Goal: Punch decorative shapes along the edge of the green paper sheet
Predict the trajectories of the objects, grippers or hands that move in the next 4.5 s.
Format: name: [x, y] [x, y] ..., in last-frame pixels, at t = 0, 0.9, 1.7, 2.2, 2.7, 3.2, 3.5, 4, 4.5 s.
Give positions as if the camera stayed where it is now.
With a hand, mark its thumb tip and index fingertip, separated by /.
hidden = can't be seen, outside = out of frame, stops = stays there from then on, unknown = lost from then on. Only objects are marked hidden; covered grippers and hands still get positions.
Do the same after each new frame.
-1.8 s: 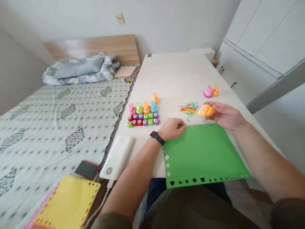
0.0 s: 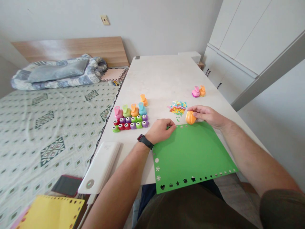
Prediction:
orange craft punch: [191, 118] [192, 123] [193, 123] [193, 123] [192, 118] [202, 104] [209, 101] [208, 92] [208, 91]
right hand: [193, 114]/[189, 111] [193, 122]/[186, 116] [193, 121]/[188, 118] [191, 120]/[188, 118] [193, 116]/[189, 113] [205, 99]/[204, 99] [210, 95]/[212, 96] [208, 88]/[208, 88] [209, 81]/[211, 79]

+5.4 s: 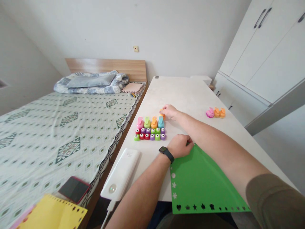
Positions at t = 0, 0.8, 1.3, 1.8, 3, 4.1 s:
green paper sheet: [203, 180] [211, 173] stops
orange craft punch: [163, 115] [211, 130] [213, 136] [213, 139] [214, 140] [216, 131]
right hand: [159, 113]/[161, 113] [216, 127]/[210, 124] [217, 132]/[210, 130] [216, 135]/[208, 132] [215, 138]/[209, 135] [219, 127]/[214, 125]

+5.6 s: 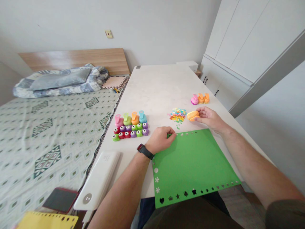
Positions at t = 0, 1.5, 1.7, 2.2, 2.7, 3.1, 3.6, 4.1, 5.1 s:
green paper sheet: [192, 165] [191, 165] [190, 165] [191, 166] [191, 177] stops
orange craft punch: [193, 116] [200, 108] [200, 109] [197, 111] [198, 126] [192, 121] [191, 131] [182, 127] [190, 117]
left hand: [175, 134]/[175, 137] [175, 134]/[175, 137] [175, 134]/[175, 137] [176, 135]/[176, 138] [179, 142]/[178, 145] stops
right hand: [194, 120]/[196, 111] [205, 105]/[199, 111] [204, 105]/[199, 111] [205, 104]/[199, 109] [198, 118]/[198, 125] [196, 114]/[192, 119] [191, 121]/[188, 127] [186, 120]/[184, 124] [194, 110]/[193, 114]

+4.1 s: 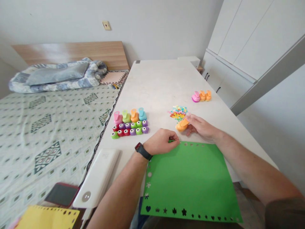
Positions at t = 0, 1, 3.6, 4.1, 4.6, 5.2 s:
green paper sheet: [189, 177] [190, 177] [192, 178] [184, 183] [186, 175] [189, 166]
orange craft punch: [183, 125] [191, 115] [215, 96] stops
light pink craft punch: [118, 118] [118, 118] [118, 118] [116, 121] [108, 108] [195, 118]
left hand: [179, 142]/[178, 145] [178, 142]/[178, 144] [177, 141]/[177, 142] [178, 139]/[184, 124] unknown
right hand: [187, 118]/[185, 122] [195, 108]/[194, 112] [145, 106]/[146, 100] [112, 118]/[119, 114] [104, 109]/[113, 105] [198, 116]/[195, 112]

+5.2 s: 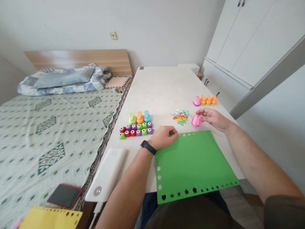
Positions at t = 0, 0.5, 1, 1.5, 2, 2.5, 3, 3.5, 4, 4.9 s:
green paper sheet: [193, 163] [189, 159] [186, 159] [185, 161] [185, 160] [185, 160] [185, 160] [185, 161] [184, 160] [187, 166]
light pink craft punch: [197, 120] [200, 125] [201, 128] [200, 130] [199, 130] [198, 131] [198, 131] [198, 131] [202, 117] [205, 122]
left hand: [178, 135]/[177, 137] [175, 130]/[174, 133] [174, 131]/[172, 132] [187, 132]/[184, 133] [185, 132]/[183, 134] [185, 132]/[183, 134] [184, 132]/[182, 134] [185, 132]/[183, 135] [184, 132]/[182, 135] [186, 138]/[185, 140]
right hand: [200, 118]/[197, 114] [201, 121]/[198, 119] [200, 125]/[197, 122] [199, 127]/[196, 124] [198, 128]/[194, 125] [196, 128]/[194, 125] [196, 128]/[198, 125] [195, 128]/[198, 125] [203, 111]/[206, 113] [203, 115]/[204, 118]

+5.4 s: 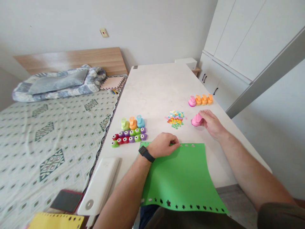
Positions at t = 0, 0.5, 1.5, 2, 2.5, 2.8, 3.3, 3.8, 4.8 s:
light pink craft punch: [197, 120] [193, 122] [190, 123] [203, 117] [199, 115] [196, 112] [194, 109] [193, 109] [187, 112]
left hand: [179, 145]/[178, 147] [179, 145]/[177, 146] [179, 145]/[177, 147] [178, 145]/[177, 147] [178, 145]/[177, 147] [178, 145]/[177, 147] [178, 146]/[177, 147] [178, 145]/[177, 146] [173, 139]/[173, 131]
right hand: [200, 112]/[200, 116] [196, 113]/[196, 118] [195, 114]/[194, 119] [204, 109]/[205, 114] [197, 116]/[197, 112] [195, 111]/[195, 108] [193, 108]/[195, 106] [193, 106]/[198, 103] [118, 126]/[124, 121]

